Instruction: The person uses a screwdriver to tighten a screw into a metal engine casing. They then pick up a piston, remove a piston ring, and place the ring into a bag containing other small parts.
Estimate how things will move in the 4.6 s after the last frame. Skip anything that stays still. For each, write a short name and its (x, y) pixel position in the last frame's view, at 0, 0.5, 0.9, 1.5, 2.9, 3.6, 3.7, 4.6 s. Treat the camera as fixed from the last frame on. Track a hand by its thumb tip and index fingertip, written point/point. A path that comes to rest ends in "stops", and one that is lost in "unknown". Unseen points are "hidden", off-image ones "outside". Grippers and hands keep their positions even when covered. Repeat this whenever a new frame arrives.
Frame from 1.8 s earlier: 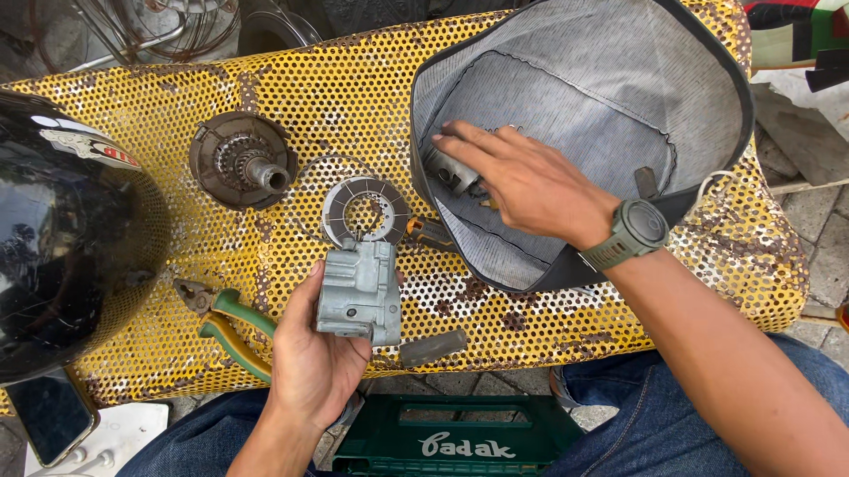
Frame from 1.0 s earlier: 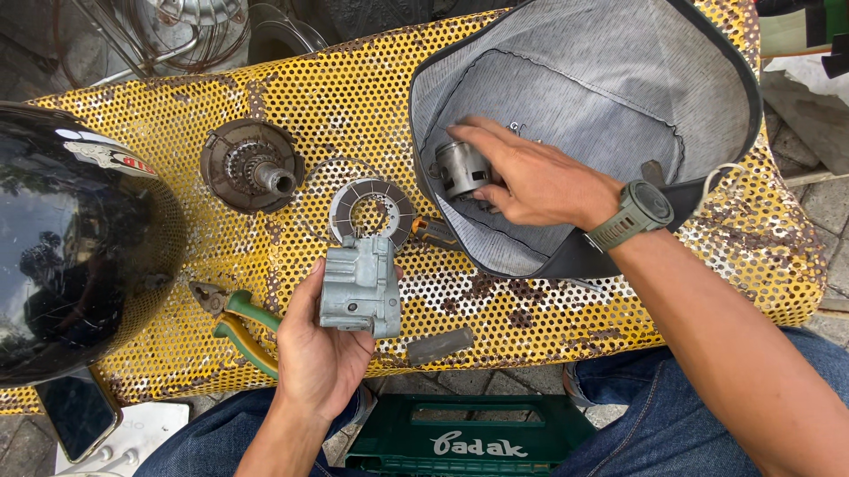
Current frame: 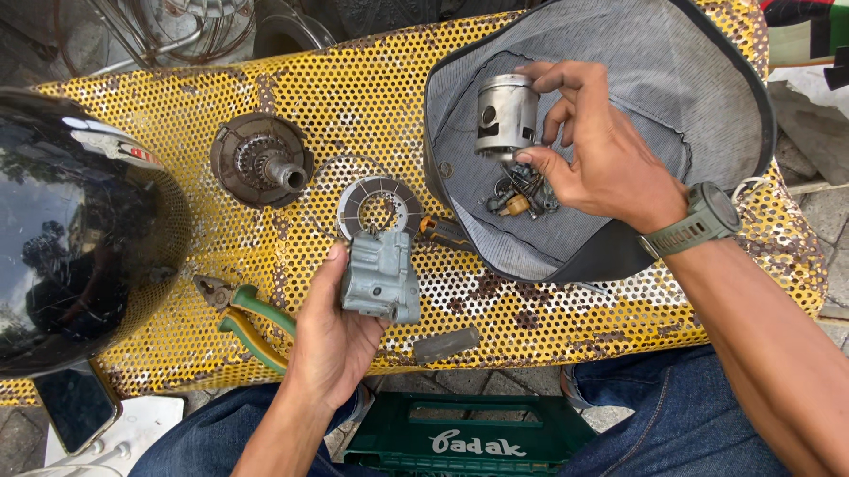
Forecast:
grey metal carburetor casing: (381, 276) (392, 288) (404, 293) (407, 301) hidden hidden hidden (352, 363)
silver piston: (507, 117) (538, 99) (545, 117) (502, 206) (417, 255) (408, 249) (415, 242) (306, 221)
steel piston pin: hidden hidden hidden hidden (445, 313) (430, 313) (429, 312) (521, 205)
left hand: (336, 249)/(381, 243) (428, 308)/(383, 249) (429, 311)/(380, 248) (430, 307)/(383, 245) (366, 282)/(375, 270) (382, 277)/(409, 250) (385, 281)/(406, 259) (275, 265)/(305, 220)
right hand: (522, 154)/(547, 95) (569, 118)/(605, 46) (588, 138)/(610, 68) (507, 275)/(593, 195) (445, 313)/(456, 303) (436, 310)/(449, 323) (442, 302)/(448, 325) (521, 214)/(566, 254)

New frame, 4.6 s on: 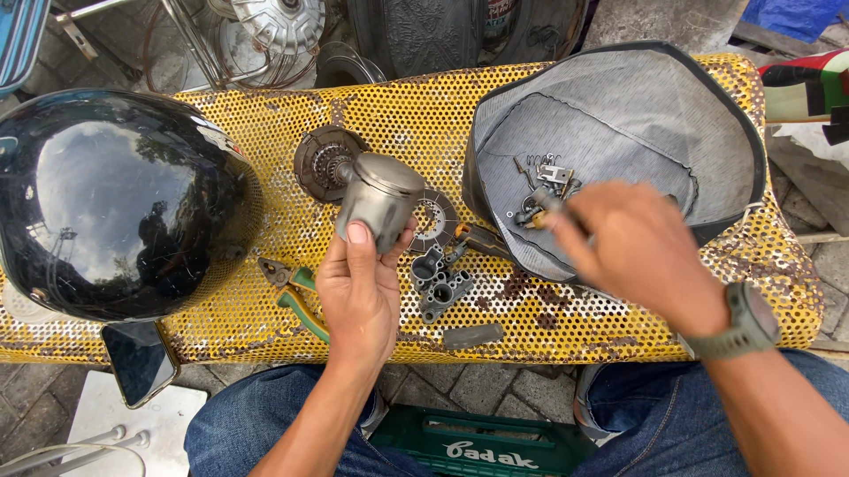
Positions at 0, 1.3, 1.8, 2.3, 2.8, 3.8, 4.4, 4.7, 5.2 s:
silver piston: (379, 201) (453, 283) (466, 284) (466, 295) (484, 319) (481, 320) (493, 331) (499, 339) (488, 363)
steel piston pin: (549, 203) hidden (562, 226) stops
thin dark piston ring: hidden hidden hidden hidden (482, 291) (487, 306) (511, 326) (516, 340) (505, 386)
left hand: (354, 231)/(376, 202) (457, 295)/(458, 238) (476, 326)/(458, 239) (470, 336)/(468, 247) (468, 308)/(504, 272) (474, 327)/(491, 263) (509, 365)/(486, 278) (515, 386)/(495, 295) (508, 429)/(502, 332)
right hand: (547, 216)/(584, 252) (509, 290)/(501, 263) (500, 315)/(508, 266) (507, 325)/(506, 297) (518, 293)/(515, 300) (519, 286)/(496, 268) (505, 277)/(507, 294) (510, 287)/(509, 301) (510, 331)/(509, 354)

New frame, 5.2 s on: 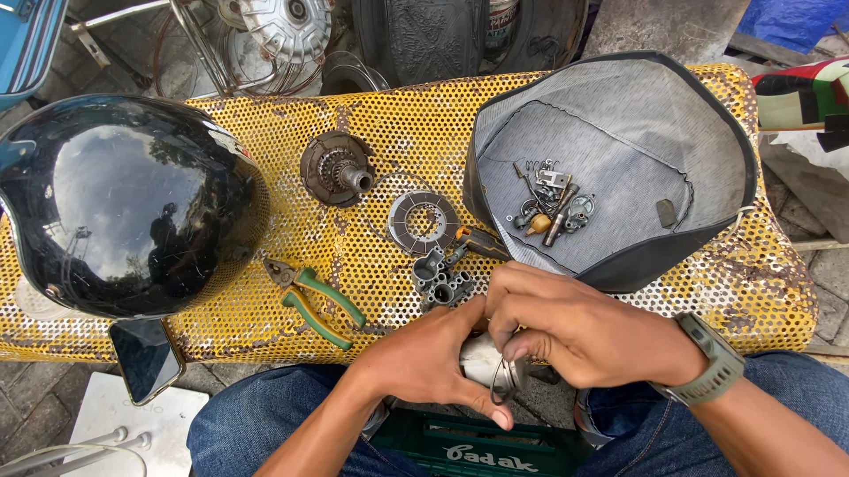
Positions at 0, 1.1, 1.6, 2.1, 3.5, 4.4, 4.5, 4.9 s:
silver piston: (488, 360) (473, 298) (470, 287) (469, 286) (471, 298) (485, 317) stops
thin dark piston ring: (504, 378) (621, 212) stops
thin dark piston ring: hidden (479, 278) (475, 272) (476, 274) (471, 295) (484, 295) (483, 295) (481, 303)
left hand: (507, 423)/(503, 332) (448, 276)/(490, 263) (497, 304)/(467, 239) (498, 309)/(448, 244) (466, 303)/(460, 264) (454, 292)/(487, 275) (450, 290)/(488, 276) (453, 299)/(490, 281)
right hand: (509, 327)/(508, 349) (536, 258)/(521, 244) (506, 290)/(488, 251) (488, 301)/(487, 256) (492, 307)/(513, 314) (511, 283)/(505, 290) (508, 279)/(503, 289) (533, 294)/(508, 289)

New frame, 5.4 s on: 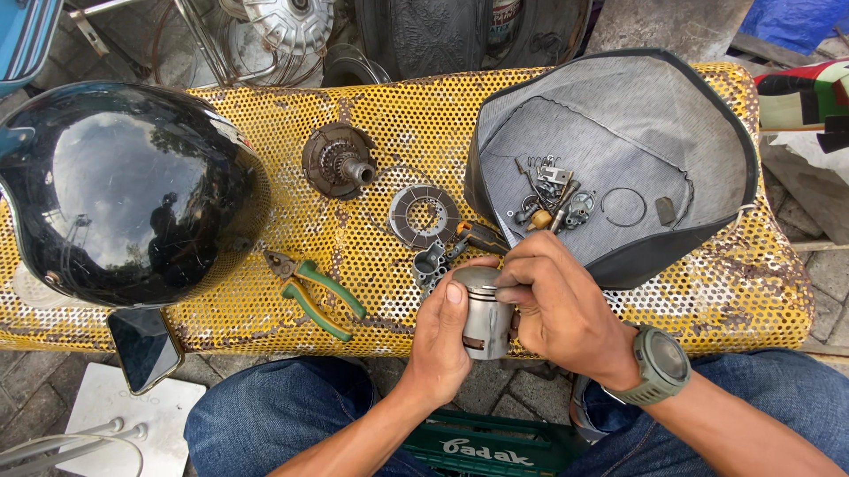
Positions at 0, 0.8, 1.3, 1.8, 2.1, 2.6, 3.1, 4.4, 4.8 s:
silver piston: (483, 313) (483, 315) (481, 308) (485, 308) (487, 311) (485, 312) (484, 303) (459, 272) (468, 289)
thin dark piston ring: (483, 294) (483, 294) (481, 292) (483, 291) (484, 294) (484, 292) (505, 288) (466, 261) (468, 265)
left hand: (456, 287)/(495, 266) (446, 280)/(501, 265) (473, 304)/(472, 244) (459, 300)/(471, 254) (459, 299)/(476, 257) (457, 292)/(484, 261) (504, 333)/(470, 255) (453, 263)/(447, 223) (443, 276)/(454, 243)
right hand: (525, 274)/(510, 282) (522, 288)/(508, 287) (530, 286)/(513, 292) (524, 286)/(509, 292) (509, 290)/(506, 291) (508, 287)/(508, 292) (507, 311)/(483, 263) (495, 277)/(486, 272) (490, 283)/(493, 271)

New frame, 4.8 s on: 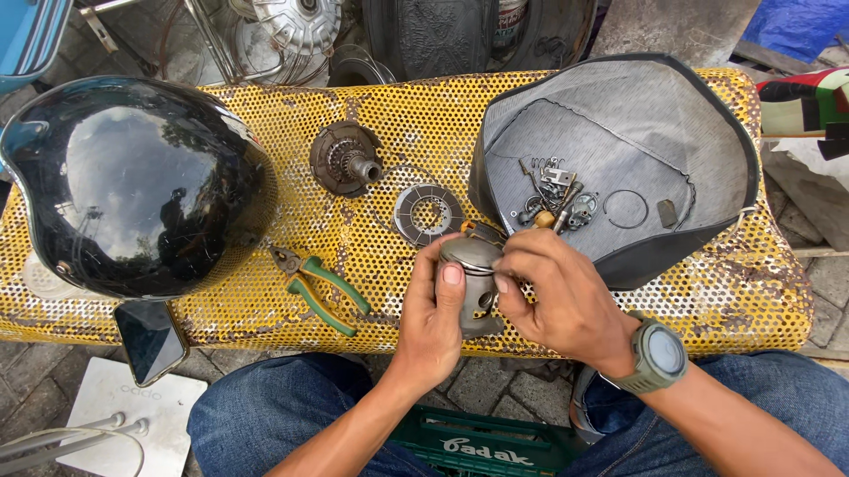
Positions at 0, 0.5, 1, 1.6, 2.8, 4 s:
silver piston: (474, 284) (485, 291) (483, 296) (493, 301) (469, 281) (398, 243)
thin dark piston ring: (474, 260) (482, 268) (483, 276) (511, 299) (557, 247) (536, 243)
left hand: (449, 270)/(460, 239) (463, 283)/(477, 253) (468, 291)/(479, 247) (511, 343)/(472, 259) (477, 317)/(471, 244) (408, 264)/(388, 215)
right hand: (496, 277)/(498, 266) (506, 268)/(505, 270) (522, 264)/(512, 278) (518, 258)/(498, 263) (576, 214)/(566, 227) (557, 216)/(553, 230)

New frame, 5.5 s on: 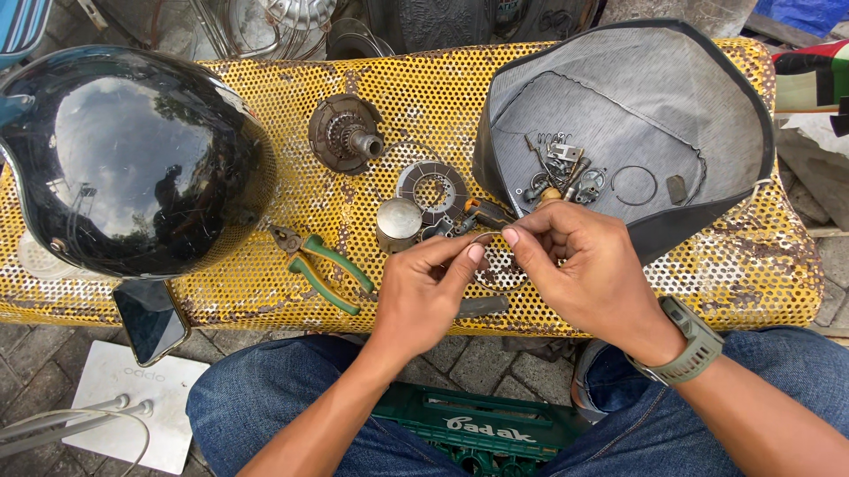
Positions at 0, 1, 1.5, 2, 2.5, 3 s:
thin dark piston ring: (495, 257) (432, 232) (470, 313) (514, 383) (505, 369) (512, 368)
grey piece of sandpaper: (482, 306) (464, 310) (571, 337) (569, 364) (558, 353) (534, 381)
left hand: (479, 252)/(490, 238) (448, 255)/(451, 248) (493, 375)/(451, 255) (525, 436)/(502, 359) (509, 408)/(496, 360) (507, 374)/(521, 372)
right hand: (509, 235)/(518, 247) (469, 322)/(458, 305) (588, 347)/(572, 316) (591, 370)/(560, 344) (562, 375)/(565, 350) (547, 403)/(532, 365)

